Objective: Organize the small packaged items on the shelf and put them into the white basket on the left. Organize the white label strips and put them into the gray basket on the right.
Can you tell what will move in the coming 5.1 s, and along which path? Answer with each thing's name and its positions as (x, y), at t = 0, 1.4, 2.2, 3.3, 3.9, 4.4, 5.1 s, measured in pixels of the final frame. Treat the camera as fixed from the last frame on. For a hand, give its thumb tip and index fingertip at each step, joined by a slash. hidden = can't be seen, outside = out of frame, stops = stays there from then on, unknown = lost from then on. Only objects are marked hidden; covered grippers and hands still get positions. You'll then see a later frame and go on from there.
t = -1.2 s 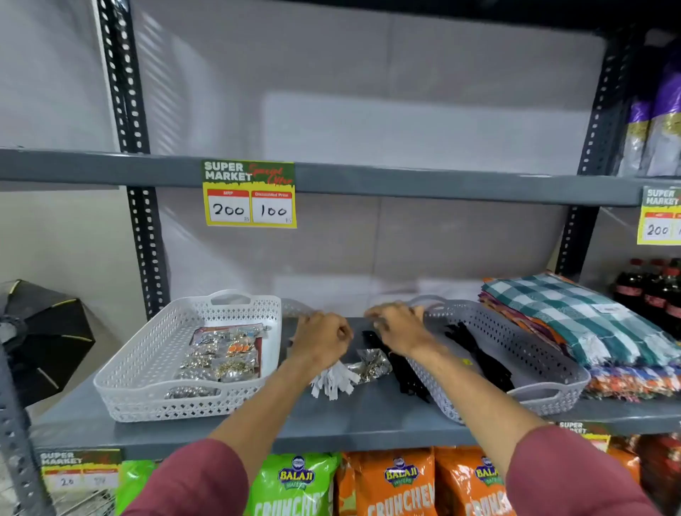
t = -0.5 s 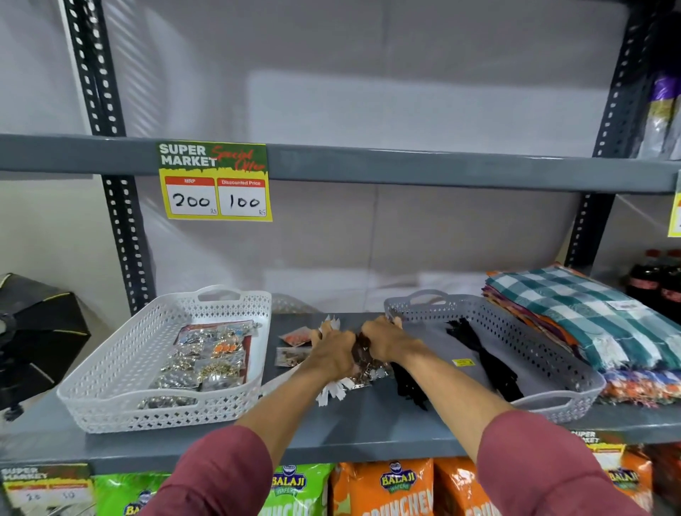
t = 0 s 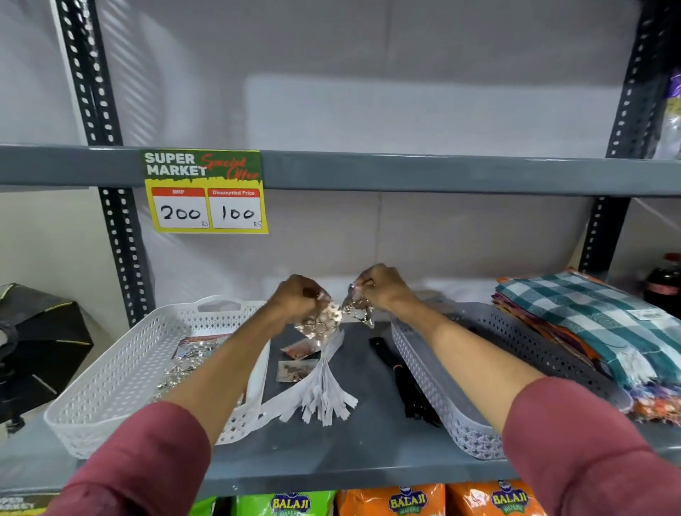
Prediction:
white strip bundle: (318, 383) (351, 362) (304, 348) stops
clear packet of gold buttons: (319, 322) (291, 361) hidden (294, 366) (197, 330) (188, 355) hidden
clear packet of shiny metal buttons: (356, 309) (320, 366) (320, 366) (320, 366) (243, 324) (231, 345) hidden
left hand: (328, 300)/(325, 294) (294, 323)/(303, 326) (322, 336)/(321, 321) (300, 335)/(310, 333) (191, 311)/(200, 311) (188, 335)/(194, 332) (305, 352)/(319, 343)
right hand: (358, 289)/(356, 287) (359, 321)/(361, 314) (364, 334)/(361, 324) (334, 347)/(340, 353) (255, 306)/(256, 306) (244, 319)/(240, 313) (311, 374)/(322, 372)

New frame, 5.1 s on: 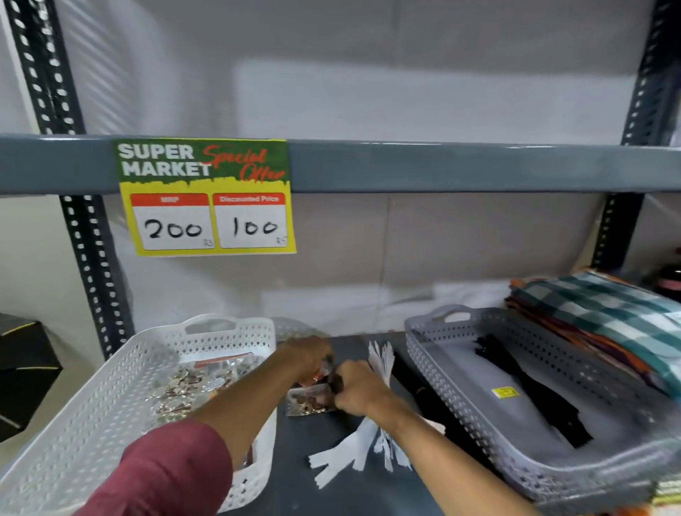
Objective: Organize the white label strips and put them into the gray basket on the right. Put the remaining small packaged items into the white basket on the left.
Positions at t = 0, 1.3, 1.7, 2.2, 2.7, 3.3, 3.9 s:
white strip bundle: (368, 431) (368, 431) (368, 431) (368, 431) (410, 453) (573, 382) (588, 435)
black strip bundle: (431, 402) (431, 402) (431, 402) (431, 402) (421, 437) (532, 362) (547, 411)
clear packet of orange pieces: (317, 375) (166, 411) stops
clear packet of brown buttons: (310, 401) (208, 382) (214, 387) hidden hidden hidden hidden
left hand: (314, 375)/(327, 362) (174, 391)/(175, 380) (188, 383)/(192, 371) (356, 350)/(345, 362) (386, 390)/(377, 398) (460, 327)/(453, 331) (473, 388)/(469, 377)
right hand: (325, 403)/(338, 401) (229, 361)/(228, 357) (234, 372)/(235, 373) (410, 351)/(403, 344) (406, 381)/(399, 371) (517, 316)/(513, 313) (509, 386)/(513, 381)

